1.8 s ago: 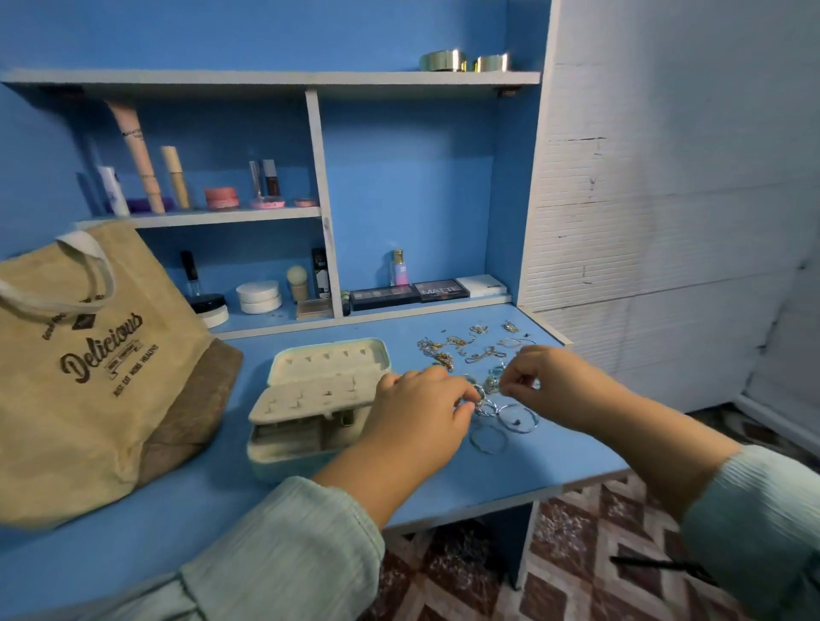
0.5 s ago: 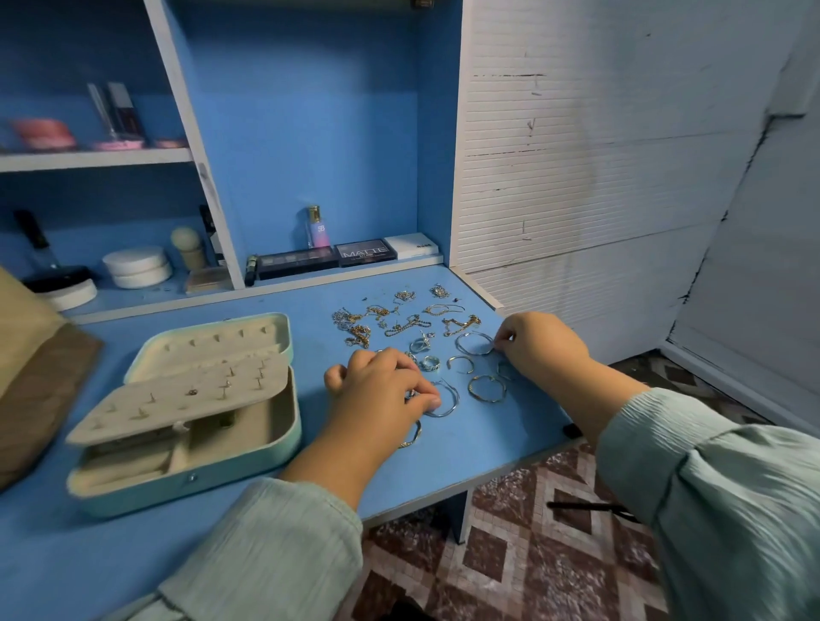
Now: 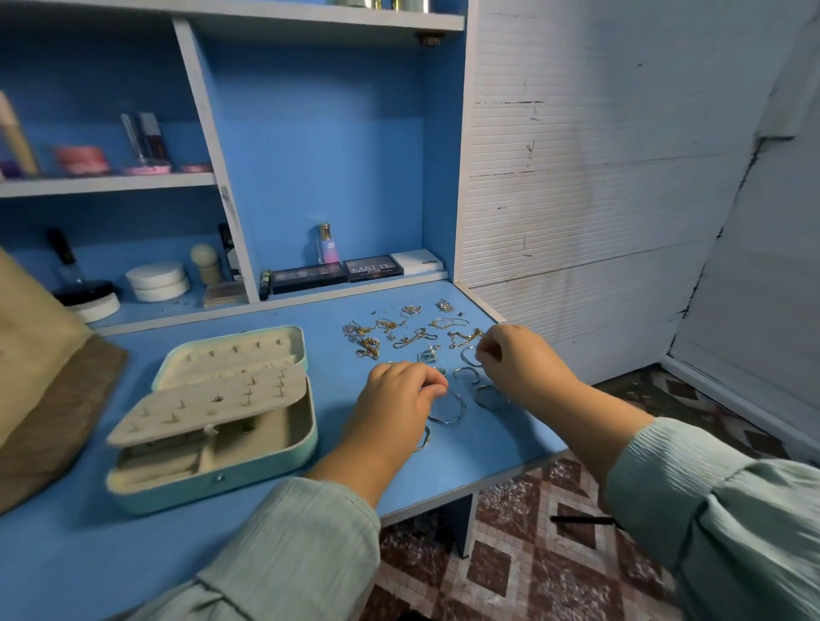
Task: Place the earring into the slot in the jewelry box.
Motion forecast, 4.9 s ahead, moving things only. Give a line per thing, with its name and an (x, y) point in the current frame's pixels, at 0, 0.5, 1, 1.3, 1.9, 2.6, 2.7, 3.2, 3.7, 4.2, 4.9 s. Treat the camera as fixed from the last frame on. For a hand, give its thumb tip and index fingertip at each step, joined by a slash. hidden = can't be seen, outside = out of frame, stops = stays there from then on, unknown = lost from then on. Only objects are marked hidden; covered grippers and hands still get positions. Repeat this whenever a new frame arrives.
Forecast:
cream earring panel of the jewelry box: (211, 403) (211, 403) (218, 379) (209, 355) (224, 344) (224, 336) (223, 336) (224, 338) (221, 334) (223, 334) (231, 335)
left hand: (440, 375)/(444, 376) (345, 388)/(354, 382) (241, 431)/(252, 428) (190, 411)/(205, 401) (211, 362)/(199, 367) (224, 353)/(217, 360) (223, 353)/(216, 360) (223, 353)/(215, 362) (221, 349)/(211, 359) (222, 344)/(212, 355) (221, 359)/(199, 354)
right hand: (488, 348)/(487, 356) (345, 344)/(340, 357) (325, 323)/(315, 335) (297, 313)/(287, 325) (273, 331)/(269, 339) (274, 342)/(269, 345) stops

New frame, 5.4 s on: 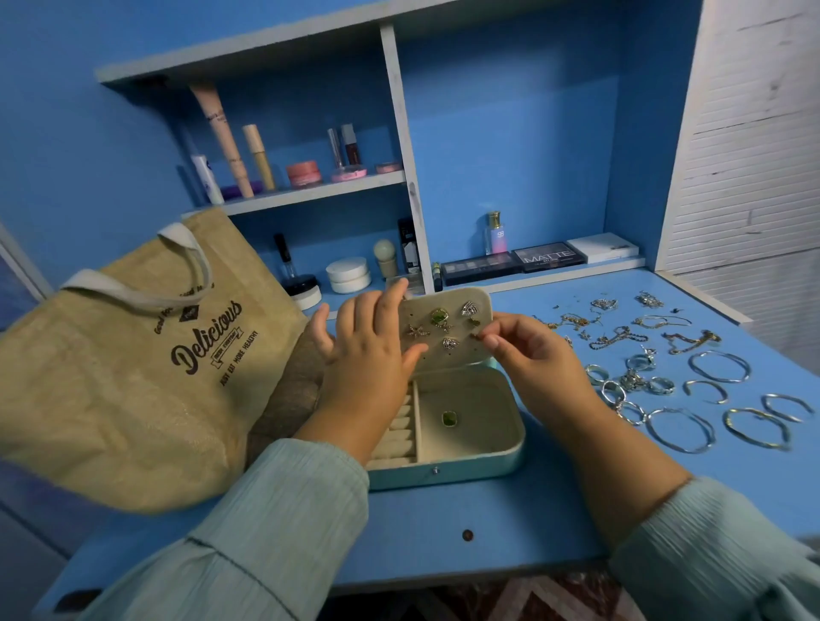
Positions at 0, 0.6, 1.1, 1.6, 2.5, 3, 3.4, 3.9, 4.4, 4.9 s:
cream earring panel of the jewelry box: (420, 330) (427, 350) (429, 362) (426, 364) (427, 372) (428, 371) (427, 371) (427, 372) (427, 370) (434, 370)
left hand: (420, 346)/(393, 282) (413, 363)/(398, 332) (401, 370)/(391, 352) (391, 361)/(390, 359) (391, 367)/(395, 361) (390, 366)/(397, 361) (389, 364)/(396, 362) (392, 369)/(397, 361) stops
right hand: (480, 337)/(478, 338) (507, 325)/(502, 331) (470, 313)/(467, 323) (441, 335)/(435, 333) (419, 360)/(415, 359) (421, 361)/(415, 361) (422, 363)/(414, 362) (416, 364)/(410, 365) (414, 358)/(412, 365) (492, 349)/(472, 361)

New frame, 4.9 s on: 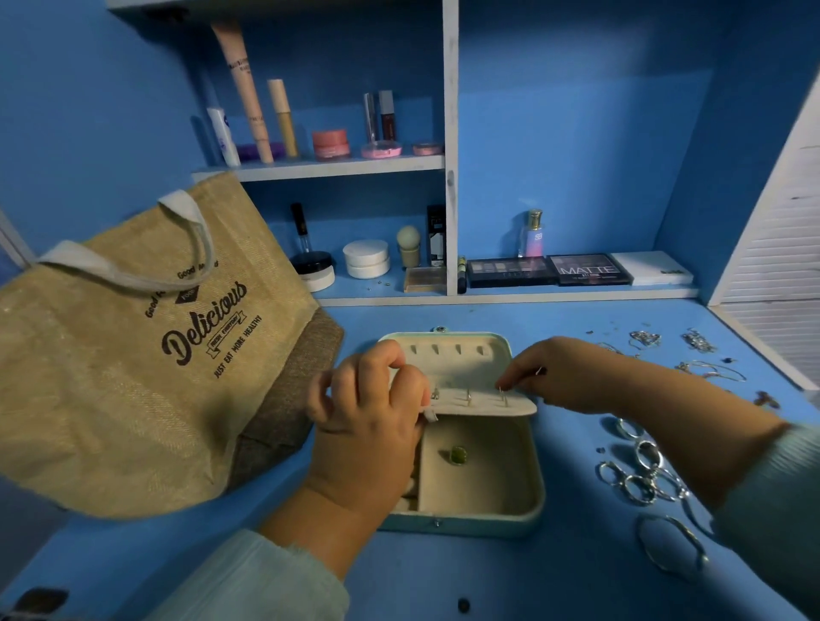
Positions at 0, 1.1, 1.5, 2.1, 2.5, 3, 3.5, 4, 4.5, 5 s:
cream earring panel of the jewelry box: (448, 399) (439, 421) (440, 428) stops
left hand: (408, 392)/(407, 387) (416, 470)/(373, 410) (357, 386)/(382, 391) (397, 363)/(397, 372) (413, 373)/(418, 337) (433, 380)/(443, 345) (431, 386)/(435, 365) (430, 383)/(434, 384) (419, 467)/(436, 407) (428, 357)/(422, 368)
right hand: (515, 379)/(491, 387) (535, 385)/(497, 383) (526, 382)/(495, 383) (500, 354)/(504, 364) (467, 368)/(475, 348) (445, 368)/(446, 332) (442, 383)/(437, 380) (446, 400)/(435, 394) (456, 405)/(447, 407) (464, 375)/(430, 375)

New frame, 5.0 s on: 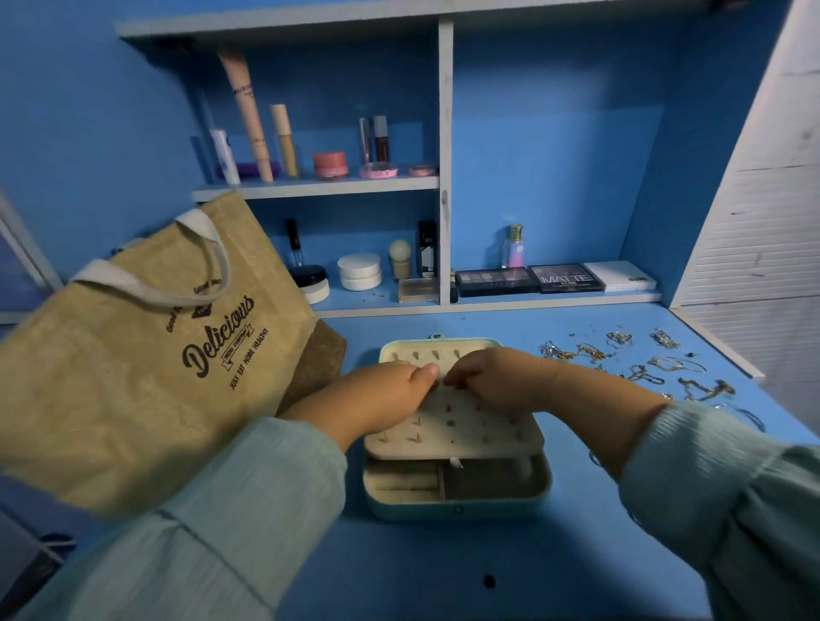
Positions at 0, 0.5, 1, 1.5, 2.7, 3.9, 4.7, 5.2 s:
cream earring panel of the jewelry box: (454, 424) (454, 424) (454, 424) (464, 423) (453, 385) (446, 391) (441, 393) (439, 407)
green square stud earring: hidden hidden hidden hidden (468, 445) (541, 385) (488, 373) (467, 397)
left hand: (437, 361)/(427, 373) (433, 365)/(425, 382) (417, 353)/(428, 391) (452, 480)/(464, 420) (385, 380)/(388, 361) (378, 386)/(383, 375) (382, 396)/(385, 387) (363, 418)/(386, 403)
right hand: (469, 376)/(436, 379) (481, 377)/(448, 390) (501, 378)/(478, 392) (535, 394)/(507, 393) (465, 439)/(459, 436) (549, 380)/(536, 374) (495, 363)/(480, 363) (470, 386)/(454, 380)

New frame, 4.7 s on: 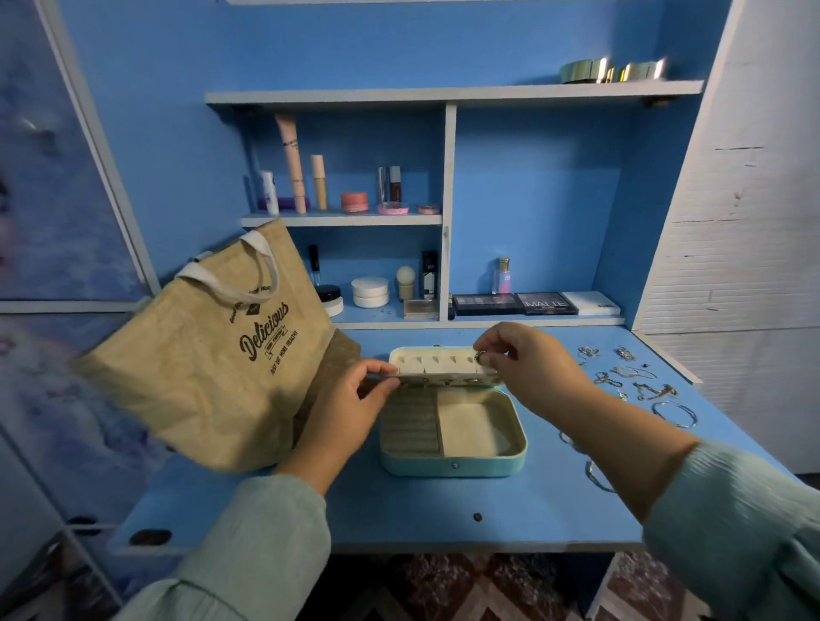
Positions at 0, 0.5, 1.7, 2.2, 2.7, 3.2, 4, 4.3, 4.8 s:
cream earring panel of the jewelry box: (442, 378) (440, 391) (452, 409) (452, 409) (452, 409) (454, 399) (441, 358) (442, 358) (441, 364)
green square stud earring: (479, 357) (463, 378) (432, 345) (440, 347) (465, 385) (475, 423) (445, 355) (448, 357) (452, 359)
left hand: (397, 377)/(400, 369) (381, 395)/(399, 383) (373, 309)/(369, 311) (389, 312)/(387, 323) (439, 360)/(439, 366) (445, 387)/(445, 396) (441, 321)/(443, 327) (441, 321)/(446, 329) (442, 334)/(447, 341)
right hand: (484, 350)/(473, 350) (465, 369)/(453, 365) (432, 344)/(424, 341) (439, 346)/(430, 341) (467, 383)/(453, 380) (481, 420)/(469, 422) (456, 347)/(450, 345) (455, 350)/(452, 347) (457, 359)/(472, 333)

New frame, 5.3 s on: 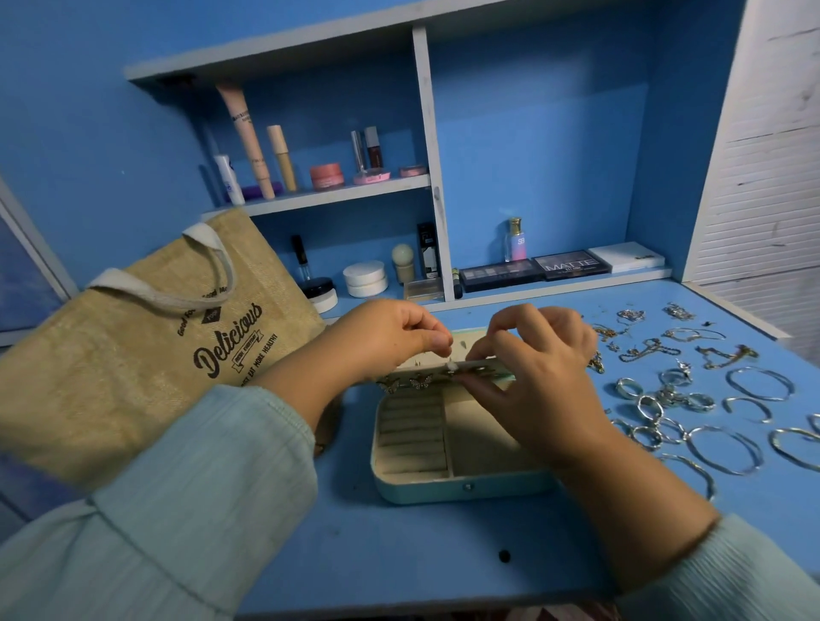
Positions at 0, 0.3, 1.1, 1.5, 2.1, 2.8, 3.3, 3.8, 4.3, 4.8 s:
cream earring panel of the jewelry box: (442, 371) (442, 379) (444, 381) (445, 380) (444, 376) (444, 381) (443, 381) (451, 371) (495, 397) (451, 404)
left hand: (455, 336)/(458, 346) (460, 351)/(458, 361) (466, 354)/(466, 361) (467, 363)/(465, 367) (463, 355)/(465, 364) (462, 362)/(455, 371) (461, 362)/(460, 367) (463, 359)/(456, 358) (488, 381)/(499, 362) (673, 388)/(665, 379)
right hand: (458, 363)/(472, 352) (457, 368)/(473, 361) (459, 369)/(476, 362) (460, 370)/(474, 362) (459, 364)/(475, 358) (458, 370)/(472, 362) (459, 371)/(471, 364) (452, 370)/(463, 355) (511, 394)/(508, 380) (718, 402)/(709, 408)

